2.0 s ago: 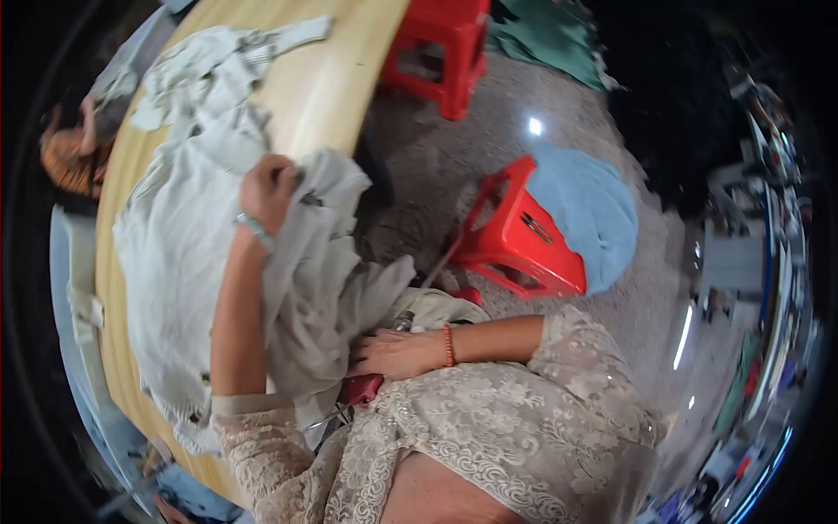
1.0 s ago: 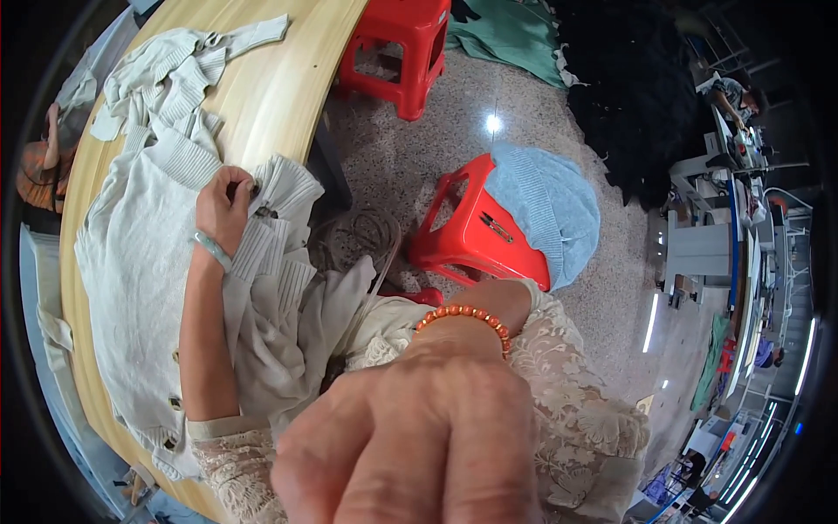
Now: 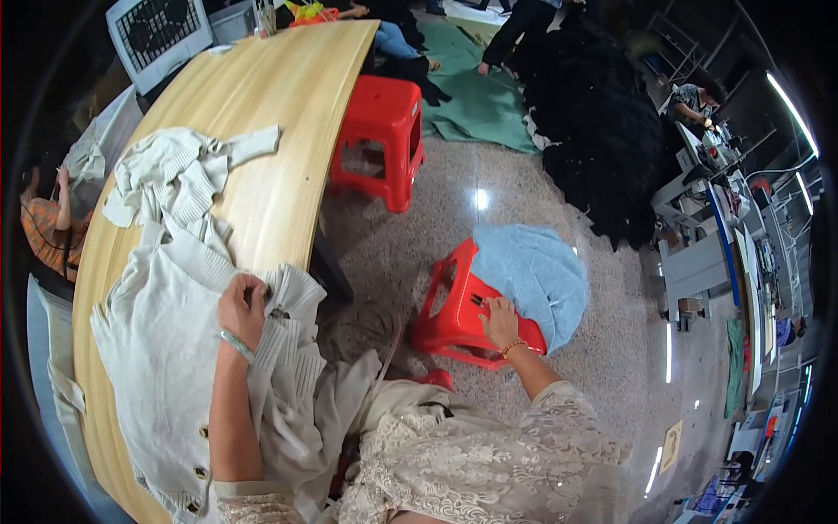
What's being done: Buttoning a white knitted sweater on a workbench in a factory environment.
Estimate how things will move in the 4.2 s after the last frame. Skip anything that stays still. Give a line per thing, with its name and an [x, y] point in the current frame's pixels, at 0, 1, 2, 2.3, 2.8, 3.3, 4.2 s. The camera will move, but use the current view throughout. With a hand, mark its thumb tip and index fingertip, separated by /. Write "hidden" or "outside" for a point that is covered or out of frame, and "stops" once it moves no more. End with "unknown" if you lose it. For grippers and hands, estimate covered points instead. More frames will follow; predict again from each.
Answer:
black thread snips: [483, 305] [313, 292] [276, 291] [393, 259] [487, 309] [489, 311] [493, 316]
left hand: [256, 288]/[257, 289] [261, 282]/[260, 280] [261, 288]/[261, 287] [260, 283]/[256, 287] [373, 394]/[380, 365] [370, 449]/[358, 431] [360, 445]/[340, 428]
right hand: [482, 316]/[489, 300] [329, 293]/[331, 283] [284, 295]/[290, 281] [393, 269]/[398, 259] [484, 310]/[487, 308] [468, 307]/[470, 291] [424, 331]/[422, 321]

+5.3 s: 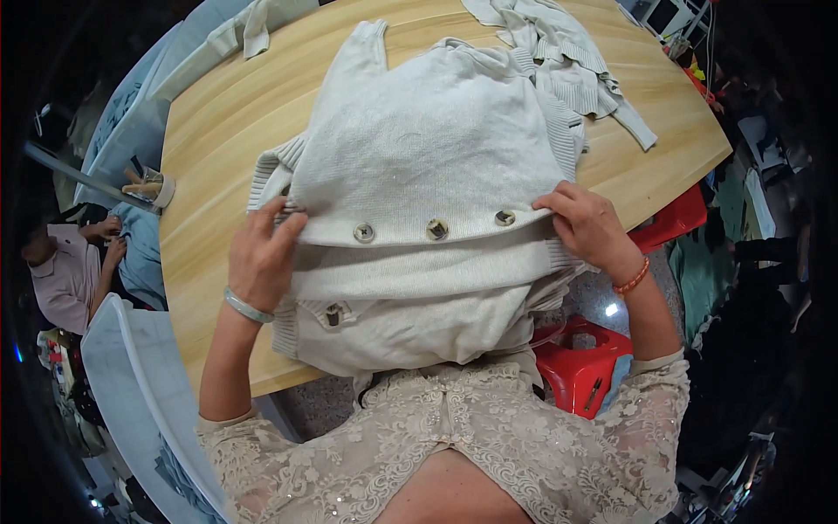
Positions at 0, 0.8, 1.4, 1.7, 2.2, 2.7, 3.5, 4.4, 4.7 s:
white knitted button-up sweater: [426, 210] [446, 159] [449, 154] [441, 161] [452, 169] [411, 161] [389, 162] [452, 153] [455, 155]
left hand: [280, 234]/[295, 210] [239, 219]/[254, 188] [224, 205]/[231, 181] [244, 219]/[236, 196] [242, 240]/[237, 222] [295, 235]/[294, 217] [287, 251]/[285, 246] [279, 212]/[275, 211] [282, 210]/[281, 212]
right hand: [557, 214]/[547, 200] [556, 171]/[548, 140] [562, 151]/[559, 141] [549, 183]/[558, 172] [537, 199]/[554, 172] [619, 177]/[620, 165] [323, 258]/[318, 248] [304, 241]/[297, 215] [311, 239]/[302, 207]

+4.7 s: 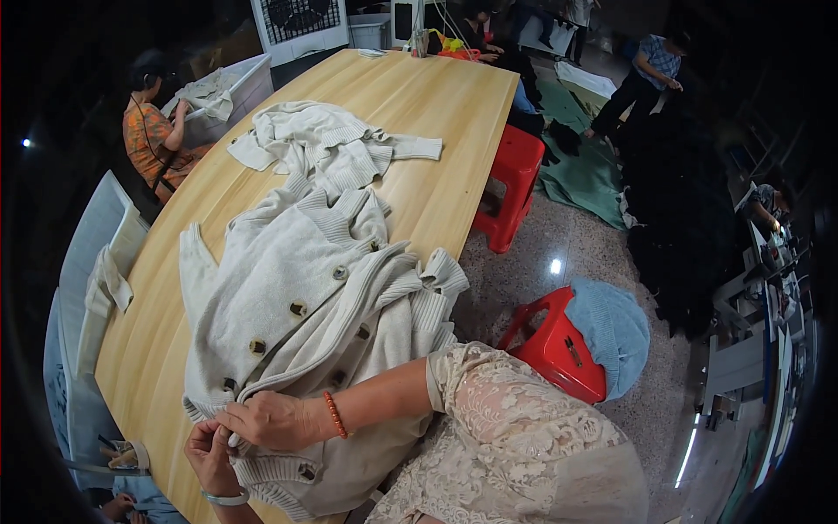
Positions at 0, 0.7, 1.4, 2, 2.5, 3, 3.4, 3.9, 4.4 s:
white knitted button-up sweater: [295, 304] [295, 306] [273, 323] [264, 326] [272, 314] [294, 299] [295, 301] [294, 307] [288, 302]
left hand: [218, 424]/[219, 425] [234, 436]/[232, 422] [219, 436]/[219, 431] [257, 417]/[245, 394] [250, 386]/[247, 386] [253, 405]/[249, 390] [241, 412]/[246, 395] [253, 407]/[239, 409] [278, 354]/[271, 347]
right hand: [249, 432]/[226, 415] [255, 428]/[243, 414] [272, 419]/[266, 411] [278, 406]/[265, 401] [285, 396]/[274, 390] [274, 403]/[257, 380] [276, 393]/[257, 385] [303, 382]/[305, 374] [309, 374]/[303, 364]

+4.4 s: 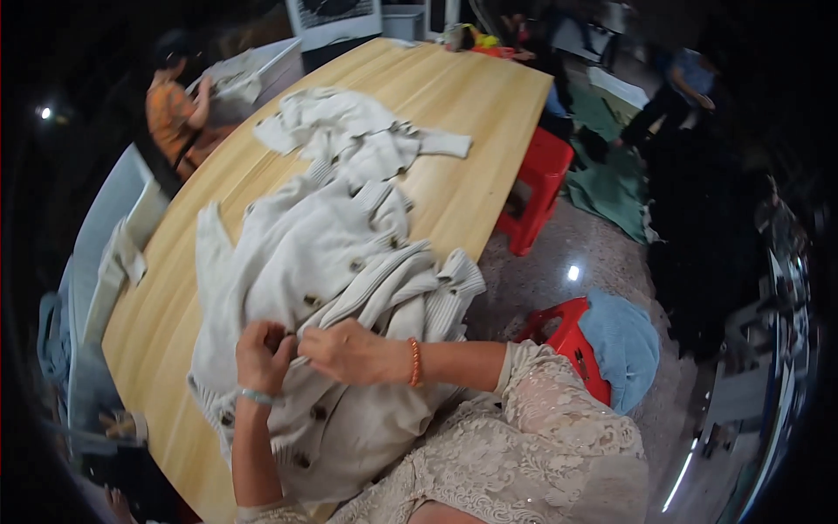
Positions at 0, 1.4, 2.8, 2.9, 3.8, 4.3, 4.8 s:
white knitted button-up sweater: [301, 288] [312, 279] [315, 280] [315, 280] [318, 286] [308, 290] [311, 285]
left hand: [286, 339]/[280, 331] [281, 360]/[288, 347] [321, 314]/[323, 313] [328, 322]/[327, 316] [308, 335]/[313, 326] [350, 297]/[350, 281] [374, 280]/[373, 280]
right hand: [315, 363]/[310, 353] [317, 351]/[305, 338] [345, 335]/[334, 304] [346, 335]/[335, 303] [348, 334]/[346, 324] [398, 304]/[393, 293] [393, 302]/[387, 284]

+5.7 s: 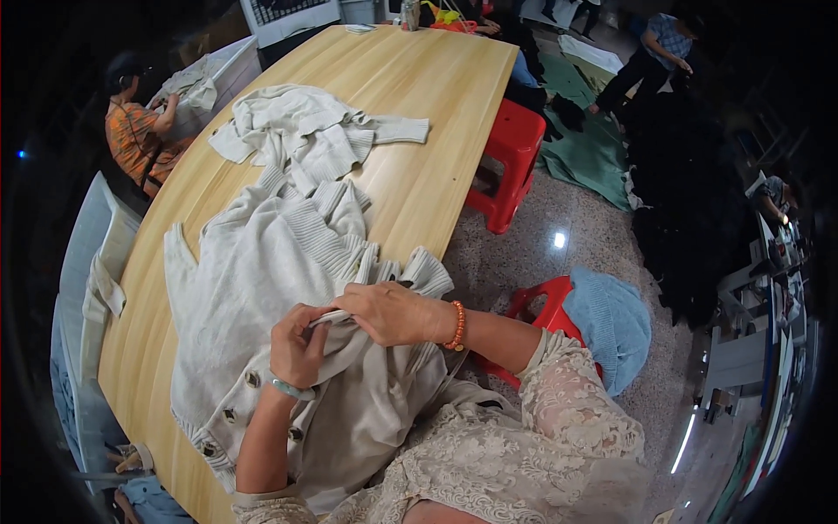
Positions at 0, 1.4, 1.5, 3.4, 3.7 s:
white knitted button-up sweater: [272, 308] [268, 315] [267, 314] [216, 300] [339, 201]
left hand: [322, 327]/[328, 313] [381, 286]/[371, 275] [381, 288]/[370, 278] [209, 276]/[180, 239] [396, 265]/[291, 138]
right hand: [358, 320]/[342, 307] [399, 302]/[392, 292] [398, 303]/[390, 292] [330, 308]/[307, 205] [385, 215]/[388, 131]

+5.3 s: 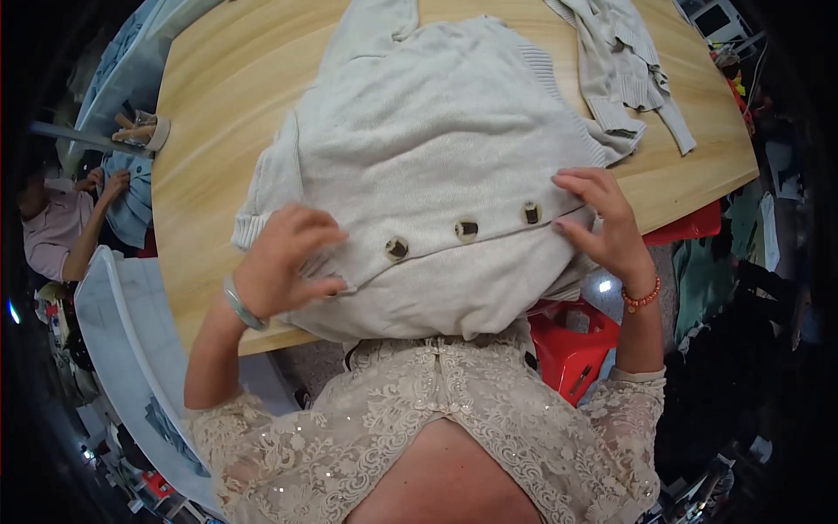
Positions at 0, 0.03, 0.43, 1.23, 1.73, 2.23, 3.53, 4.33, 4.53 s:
white knitted button-up sweater: [432, 196] [430, 198] [426, 201] [429, 172] [411, 189] [392, 185] [406, 184] [398, 182] [398, 182]
left hand: [334, 280]/[343, 238] [333, 285]/[345, 243] [301, 254]/[323, 225] [262, 265]/[248, 231] [284, 270]/[272, 253] [285, 259]/[274, 253] [250, 197]/[261, 189] [258, 205]/[267, 197] [260, 205]/[268, 197]
right hand: [568, 216]/[563, 179] [566, 217]/[560, 179] [588, 197]/[575, 161] [565, 135]/[573, 122] [635, 126]/[631, 117] [338, 239]/[312, 209] [312, 245]/[302, 232] [295, 228]/[277, 204] [289, 236]/[276, 214]

